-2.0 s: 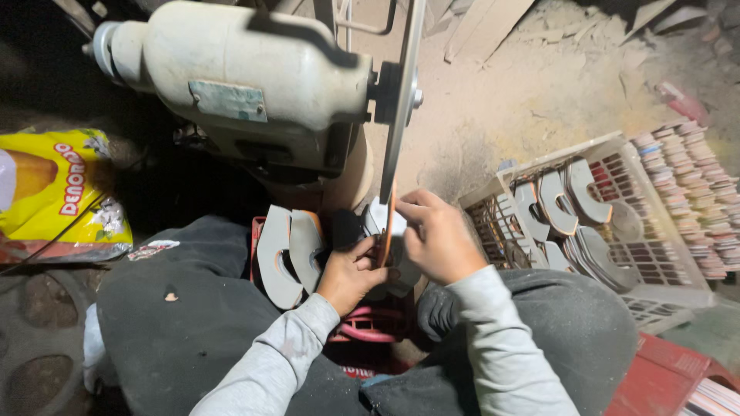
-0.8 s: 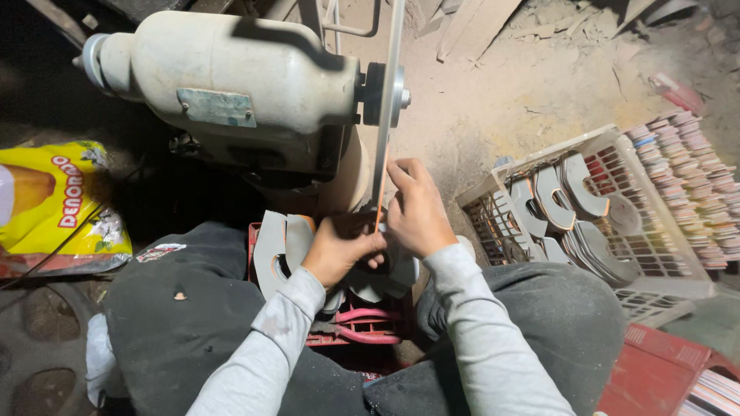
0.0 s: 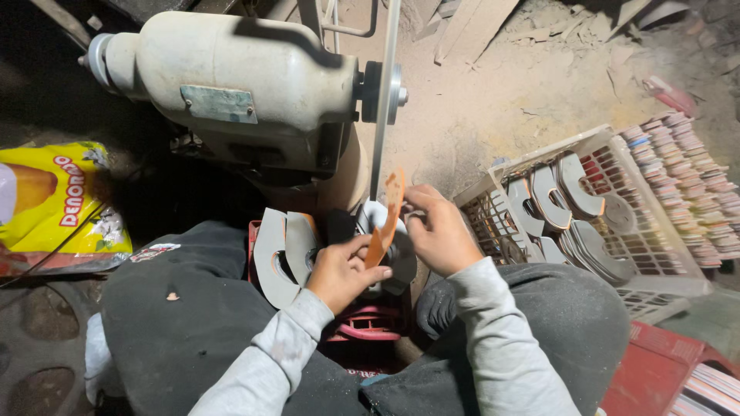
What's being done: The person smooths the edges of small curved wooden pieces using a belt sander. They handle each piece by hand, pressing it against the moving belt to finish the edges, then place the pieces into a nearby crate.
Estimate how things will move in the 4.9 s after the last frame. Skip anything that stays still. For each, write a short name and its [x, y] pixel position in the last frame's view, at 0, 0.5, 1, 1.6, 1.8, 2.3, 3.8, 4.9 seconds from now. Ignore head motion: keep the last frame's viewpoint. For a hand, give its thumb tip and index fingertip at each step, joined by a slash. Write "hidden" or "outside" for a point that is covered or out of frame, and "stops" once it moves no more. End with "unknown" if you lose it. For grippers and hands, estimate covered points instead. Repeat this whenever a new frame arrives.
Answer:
orange curved wooden piece: [390, 216] [393, 213] [378, 207] [407, 224] [409, 238] [377, 201] [381, 210] [372, 218]
left hand: [387, 274]/[382, 243] [384, 271]/[379, 233] [381, 243]/[383, 231] [410, 291]/[383, 266] [394, 296]/[377, 216] [394, 226]/[386, 213] [387, 272]/[374, 233] [384, 252]/[384, 237]
right hand: [416, 217]/[398, 194] [420, 218]/[402, 192] [393, 204]/[382, 158] [439, 248]/[430, 218] [435, 239]/[424, 226] [406, 184]/[384, 150] [408, 208]/[389, 195] [394, 201]/[379, 170]

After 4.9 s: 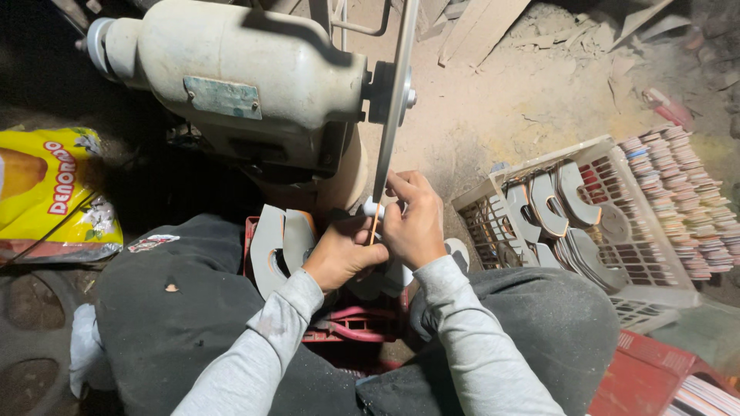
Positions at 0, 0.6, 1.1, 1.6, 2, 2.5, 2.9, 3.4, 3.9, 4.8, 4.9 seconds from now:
orange curved wooden piece: [376, 220] [379, 226] [384, 224] [376, 221] [400, 236] [393, 208] [389, 230] [395, 205] [382, 230] [388, 243] [394, 226]
left hand: [386, 254]/[386, 239] [393, 268]/[390, 235] [387, 288]/[367, 262] [390, 255]/[392, 231] [403, 300]/[376, 256] [410, 269]/[396, 242] [399, 289]/[392, 266] [398, 261]/[390, 227] [386, 291]/[391, 255] [369, 287]/[364, 251] [375, 280]/[372, 245]
right hand: [399, 203]/[385, 170] [405, 207]/[388, 180] [417, 231]/[403, 219] [400, 199]/[385, 177] [420, 233]/[406, 208] [410, 206]/[404, 193] [407, 219]/[395, 203] [411, 187]/[397, 191] [408, 229]/[388, 211] [416, 251]/[391, 235] [420, 228]/[405, 213]

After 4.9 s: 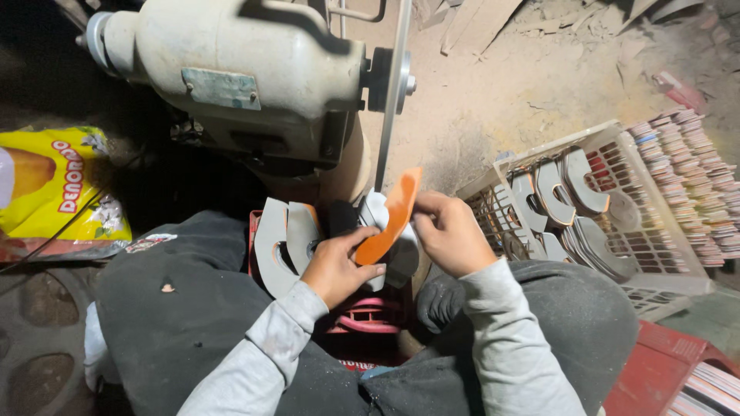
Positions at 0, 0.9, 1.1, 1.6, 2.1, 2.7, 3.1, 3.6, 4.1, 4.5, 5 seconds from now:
orange curved wooden piece: [395, 218] [388, 189] [385, 182] [389, 238] [404, 225] [384, 205] [385, 210] [383, 218] [379, 219] [384, 216] [393, 198]
left hand: [379, 273]/[374, 238] [388, 248]/[392, 222] [390, 213]/[382, 217] [390, 305]/[368, 290] [397, 269]/[381, 220] [386, 225]/[396, 218] [388, 252]/[394, 235] [389, 265]/[387, 244] [385, 238]/[395, 235] [374, 263]/[356, 248] [385, 249]/[369, 236]
right hand: [422, 219]/[407, 204] [405, 206]/[392, 167] [404, 180]/[388, 136] [411, 275]/[393, 239] [431, 224]/[426, 202] [408, 197]/[390, 159] [416, 209]/[395, 191] [415, 222]/[393, 207] [405, 203]/[387, 172] [442, 221]/[415, 212] [435, 215]/[406, 198]

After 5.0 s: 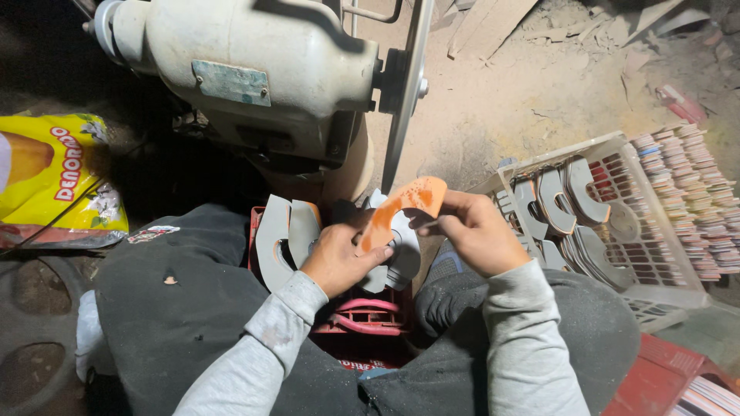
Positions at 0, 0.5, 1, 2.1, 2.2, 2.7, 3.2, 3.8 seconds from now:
orange curved wooden piece: [400, 202] [388, 206] [397, 261] [388, 219] [387, 232] [413, 224] [408, 236] [387, 211]
left hand: [389, 253]/[374, 239] [388, 223]/[395, 225] [385, 280]/[390, 237] [387, 245]/[394, 239] [385, 270]/[395, 252] [395, 279]/[385, 246] [387, 294]/[384, 265] [368, 265]/[350, 252]
right hand: [442, 221]/[414, 203] [416, 203]/[397, 171] [423, 253]/[415, 244] [400, 219]/[390, 179] [401, 241]/[389, 198] [426, 224]/[408, 199] [407, 252]/[401, 228] [399, 226]/[404, 196]

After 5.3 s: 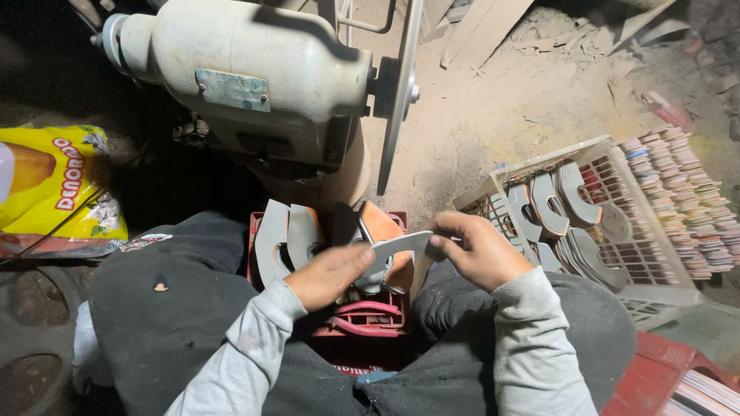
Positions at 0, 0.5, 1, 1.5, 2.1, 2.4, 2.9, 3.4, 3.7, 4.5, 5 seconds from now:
gray curved wooden piece: [398, 244] [393, 188] [391, 202] [384, 201] [399, 199] [384, 207] [399, 212] [381, 224] [396, 196] [399, 230] [410, 212]
left hand: [377, 254]/[391, 257] [396, 232]/[398, 217] [391, 255]/[391, 227] [390, 227]/[395, 208] [395, 253]/[392, 222] [381, 251]/[388, 211] [394, 267]/[391, 235] [385, 264]/[389, 238] [396, 250]/[397, 231] [418, 291]/[391, 273] [407, 272]/[397, 221]
right hand: [432, 241]/[431, 238] [406, 177]/[401, 160] [414, 200]/[398, 185] [403, 187]/[395, 151] [421, 199]/[408, 176] [396, 200]/[394, 161] [423, 210]/[411, 195] [403, 216]/[389, 188] [417, 202]/[402, 174] [414, 274]/[410, 227] [435, 197]/[432, 189]

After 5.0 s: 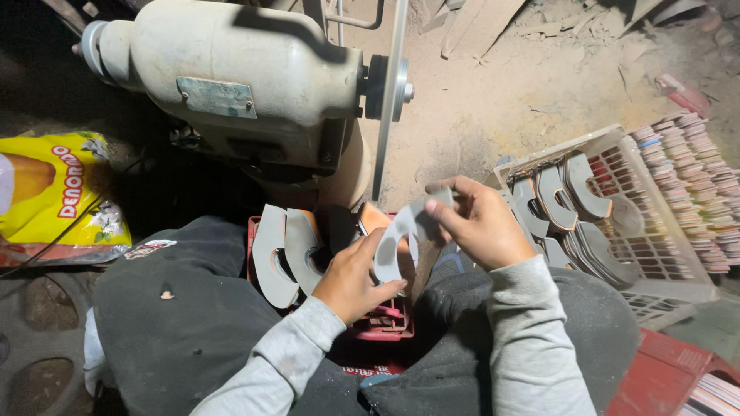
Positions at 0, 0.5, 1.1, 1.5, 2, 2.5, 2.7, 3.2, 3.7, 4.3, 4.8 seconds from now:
gray curved wooden piece: [404, 223] [379, 207] [385, 198] [374, 228] [375, 228] [374, 225] [373, 224] [381, 210] [382, 240] [378, 230] [370, 227]
left hand: [402, 286]/[390, 233] [384, 230]/[389, 218] [390, 258]/[392, 235] [376, 267]/[389, 236] [376, 274]/[386, 238] [374, 256]/[386, 232] [372, 250]/[382, 230] [384, 274]/[388, 232] [385, 308]/[387, 255] [378, 296]/[381, 247] [370, 258]/[384, 233]
right hand: [429, 209]/[426, 198] [402, 196]/[386, 156] [407, 205]/[389, 183] [395, 221]/[380, 192] [391, 215]/[378, 191] [395, 202]/[384, 182] [390, 202]/[385, 192] [403, 214]/[389, 195] [406, 238]/[391, 228] [402, 226]/[390, 217] [389, 205]/[382, 194]

